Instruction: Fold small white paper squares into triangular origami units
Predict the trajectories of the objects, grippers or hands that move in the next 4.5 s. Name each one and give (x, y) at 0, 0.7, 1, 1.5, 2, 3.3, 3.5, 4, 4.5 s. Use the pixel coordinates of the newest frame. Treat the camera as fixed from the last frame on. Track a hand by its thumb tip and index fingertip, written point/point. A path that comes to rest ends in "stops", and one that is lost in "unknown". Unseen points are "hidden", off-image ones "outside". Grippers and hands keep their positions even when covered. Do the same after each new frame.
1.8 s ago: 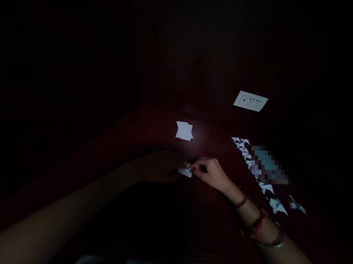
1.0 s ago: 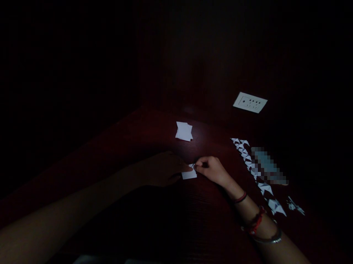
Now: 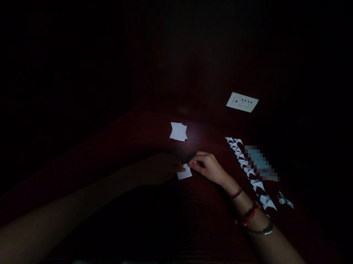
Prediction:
small white folded paper: (185, 172) (184, 173) (185, 173) (184, 173) (185, 172) (182, 172) (183, 168) stops
left hand: (174, 173)/(187, 171) (174, 172)/(186, 171) (174, 172)/(186, 171) (177, 173)/(186, 173) (176, 174)/(186, 171) (172, 172)/(184, 171) (172, 171)/(183, 167) stops
right hand: (191, 166)/(189, 168) (196, 173)/(186, 174) (197, 172)/(186, 174) (200, 170)/(186, 169) (197, 171)/(185, 168) (198, 172)/(187, 175) (197, 168)/(188, 169) (188, 166)/(188, 167) (189, 167)/(189, 169)

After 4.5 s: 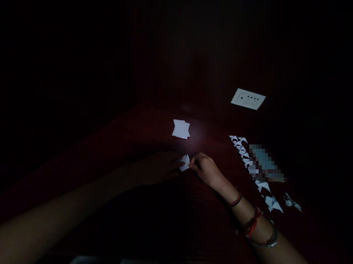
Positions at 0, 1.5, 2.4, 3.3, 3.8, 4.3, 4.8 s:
right hand: (191, 165)/(191, 167) (194, 169)/(190, 169) (194, 173)/(187, 176) (197, 170)/(188, 170) (197, 169)/(188, 169) (193, 169)/(190, 168) (194, 166)/(189, 166)

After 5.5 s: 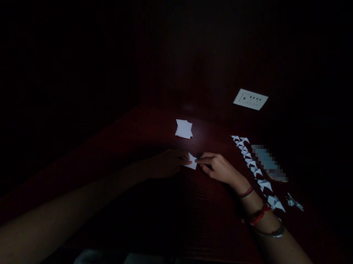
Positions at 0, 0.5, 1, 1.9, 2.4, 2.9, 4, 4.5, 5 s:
right hand: (202, 166)/(193, 165) (203, 165)/(197, 163) (198, 166)/(194, 164) (199, 165)/(190, 163) (200, 165)/(191, 161) (200, 164)/(193, 163) (195, 164)/(193, 164) (195, 165)/(191, 167) (196, 161)/(195, 165)

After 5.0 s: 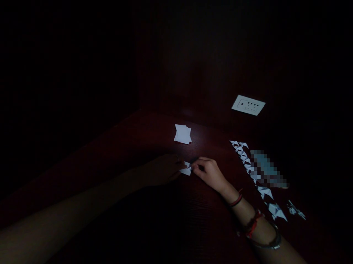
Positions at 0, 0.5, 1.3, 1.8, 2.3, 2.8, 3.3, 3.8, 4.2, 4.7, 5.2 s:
right hand: (195, 167)/(194, 172) (194, 166)/(194, 169) (197, 169)/(191, 170) (197, 173)/(189, 172) (196, 172)/(187, 171) (198, 173)/(192, 174) (198, 172)/(191, 170) (197, 173)/(188, 170) (197, 173)/(187, 170) (196, 174)/(186, 171) (198, 172)/(190, 173)

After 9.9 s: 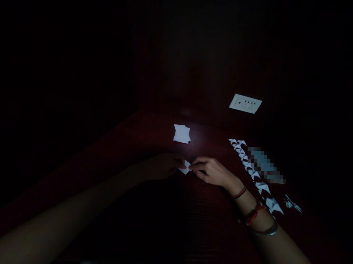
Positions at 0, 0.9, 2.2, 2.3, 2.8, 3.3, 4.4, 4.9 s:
right hand: (196, 172)/(188, 171) (197, 173)/(192, 173) (195, 174)/(189, 172) (195, 174)/(189, 172) (194, 174)/(190, 172) (194, 173)/(190, 173) (194, 165)/(192, 167) (194, 163)/(194, 166)

